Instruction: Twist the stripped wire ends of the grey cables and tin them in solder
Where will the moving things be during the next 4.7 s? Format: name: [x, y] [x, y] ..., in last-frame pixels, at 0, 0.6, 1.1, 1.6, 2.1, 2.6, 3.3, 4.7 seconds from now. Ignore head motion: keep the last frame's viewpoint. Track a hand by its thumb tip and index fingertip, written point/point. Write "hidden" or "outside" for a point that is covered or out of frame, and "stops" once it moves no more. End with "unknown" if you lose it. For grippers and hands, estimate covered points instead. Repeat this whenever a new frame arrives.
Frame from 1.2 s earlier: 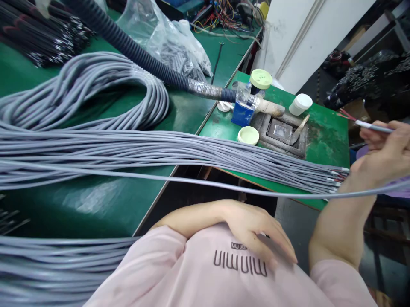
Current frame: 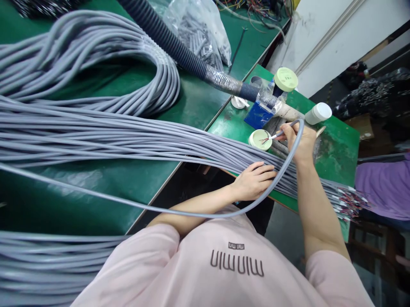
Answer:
grey cable with stripped ends: [183, 214] [183, 214] [204, 172] [202, 164] [202, 165] [190, 179] [184, 176] [167, 188]
left hand: [269, 188]/[278, 187] [269, 188]/[277, 186] [267, 188]/[278, 186] [268, 187]/[276, 186] [273, 195]/[281, 194] [297, 201]/[294, 200] [302, 216]/[289, 219] [285, 214]/[292, 203]
right hand: [283, 124]/[280, 130] [282, 125]/[279, 130] [332, 124]/[326, 133] [325, 120]/[316, 129] [333, 123]/[322, 132] [296, 217]/[300, 213] [291, 236]/[291, 234] [281, 254]/[281, 239]

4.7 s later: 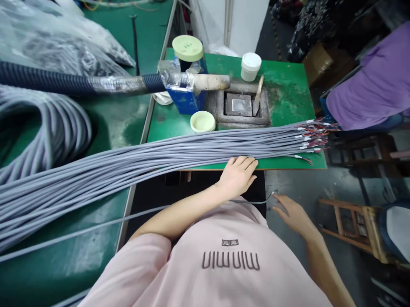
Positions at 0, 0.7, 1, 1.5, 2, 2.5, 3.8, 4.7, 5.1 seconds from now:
grey cable with stripped ends: hidden [176, 171] [179, 175] [153, 188] [150, 188] [139, 186] [142, 187] [164, 187] [164, 187]
left hand: [256, 175]/[258, 162] [265, 171]/[262, 168] [271, 171]/[271, 165] [267, 170]/[264, 167] [254, 161]/[248, 162] [245, 160]/[241, 161] [232, 160]/[235, 157] [229, 154]/[230, 154] [229, 154]/[231, 154]
right hand: [277, 208]/[273, 196] [275, 172]/[268, 166] [337, 167]/[328, 162] [266, 178]/[260, 178] [258, 176]/[253, 171] [250, 162]/[244, 157] [206, 116]/[212, 120] [247, 100]/[251, 104] [247, 102]/[251, 105]

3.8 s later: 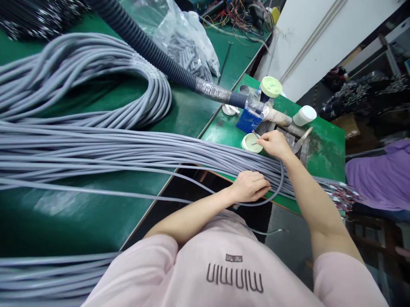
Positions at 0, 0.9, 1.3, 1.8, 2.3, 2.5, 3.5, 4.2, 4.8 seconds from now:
grey cable with stripped ends: [176, 175] [185, 180] [184, 181] [188, 182] [192, 186] [197, 188] [199, 190] [198, 189] [195, 188]
left hand: [269, 190]/[269, 188] [271, 184]/[268, 184] [270, 184]/[268, 184] [271, 185]/[269, 183] [286, 191]/[285, 184] [290, 192]/[288, 187] [287, 209]/[286, 205] [278, 204]/[276, 203] [277, 190]/[276, 189]
right hand: [258, 141]/[259, 145] [292, 142]/[292, 145] [290, 143]/[291, 146] [298, 148]/[297, 156] [288, 186]/[282, 190] [291, 198]/[287, 186] [327, 192]/[317, 193] [285, 187]/[282, 187] [284, 206]/[279, 202]

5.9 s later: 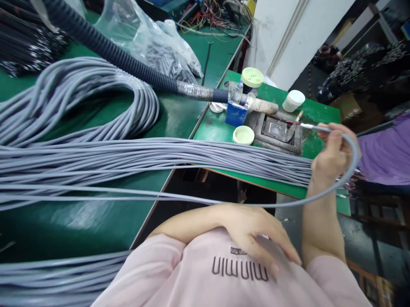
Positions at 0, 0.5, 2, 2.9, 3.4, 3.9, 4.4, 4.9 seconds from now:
grey cable with stripped ends: [202, 200] [188, 197] [198, 177] [199, 182] [186, 186] [190, 188] stops
left hand: [276, 276]/[296, 276] [262, 183]/[270, 181] [262, 183]/[270, 182] [275, 230]/[285, 235] [273, 184]/[277, 186] [280, 197]/[282, 197] [273, 193]/[275, 202] [271, 186]/[267, 179]
right hand: [337, 131]/[330, 126] [274, 120]/[269, 120] [310, 114]/[305, 116] [309, 129]/[306, 124] [286, 214]/[275, 209] [281, 212]/[279, 208] [277, 214]/[273, 214] [275, 206]/[270, 209]

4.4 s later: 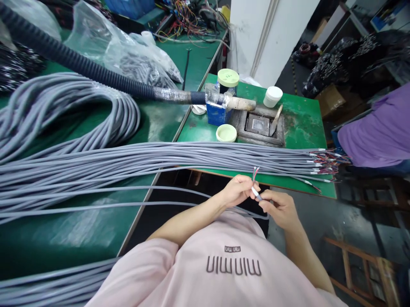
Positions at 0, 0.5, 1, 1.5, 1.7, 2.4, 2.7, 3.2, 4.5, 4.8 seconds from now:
grey cable with stripped ends: [170, 188] [171, 187] [169, 187] [169, 185] [169, 185] [168, 185] [168, 185] [168, 185] [178, 194] [180, 195]
left hand: [252, 182]/[257, 191] [251, 176]/[249, 171] [253, 171]/[250, 173] [255, 174]/[250, 175] [254, 174]/[250, 174] [250, 171]/[250, 172] [250, 172]/[249, 172] [250, 170]/[247, 173] [248, 169]/[253, 168] [247, 170]/[253, 168]
right hand: [260, 202]/[257, 203] [259, 196]/[255, 199] [256, 194]/[253, 196] [255, 178]/[255, 174] [255, 177]/[255, 176] [253, 176]/[255, 176] [252, 174]/[253, 176] [250, 174]/[251, 174] [265, 127]/[268, 127] [265, 127]/[266, 127]

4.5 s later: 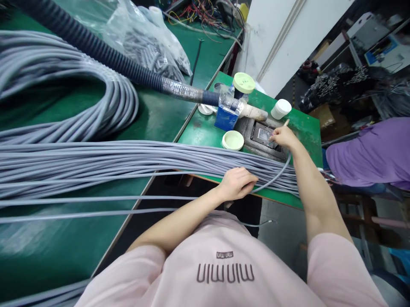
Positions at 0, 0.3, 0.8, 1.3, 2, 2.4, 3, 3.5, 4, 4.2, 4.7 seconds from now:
left hand: [254, 184]/[259, 183] [252, 184]/[259, 183] [252, 184]/[258, 183] [264, 189]/[263, 184] [266, 199]/[261, 200] [264, 196]/[258, 196] [263, 194]/[257, 195] [258, 185]/[252, 186] stops
right hand: [270, 139]/[273, 140] [270, 139]/[271, 139] [270, 137]/[273, 138] [263, 173]/[264, 174] [274, 173]/[270, 170] [266, 192]/[263, 192] [264, 185]/[263, 189] [258, 175]/[256, 178] [256, 175]/[254, 177] [257, 175]/[254, 177] [272, 140]/[269, 141]

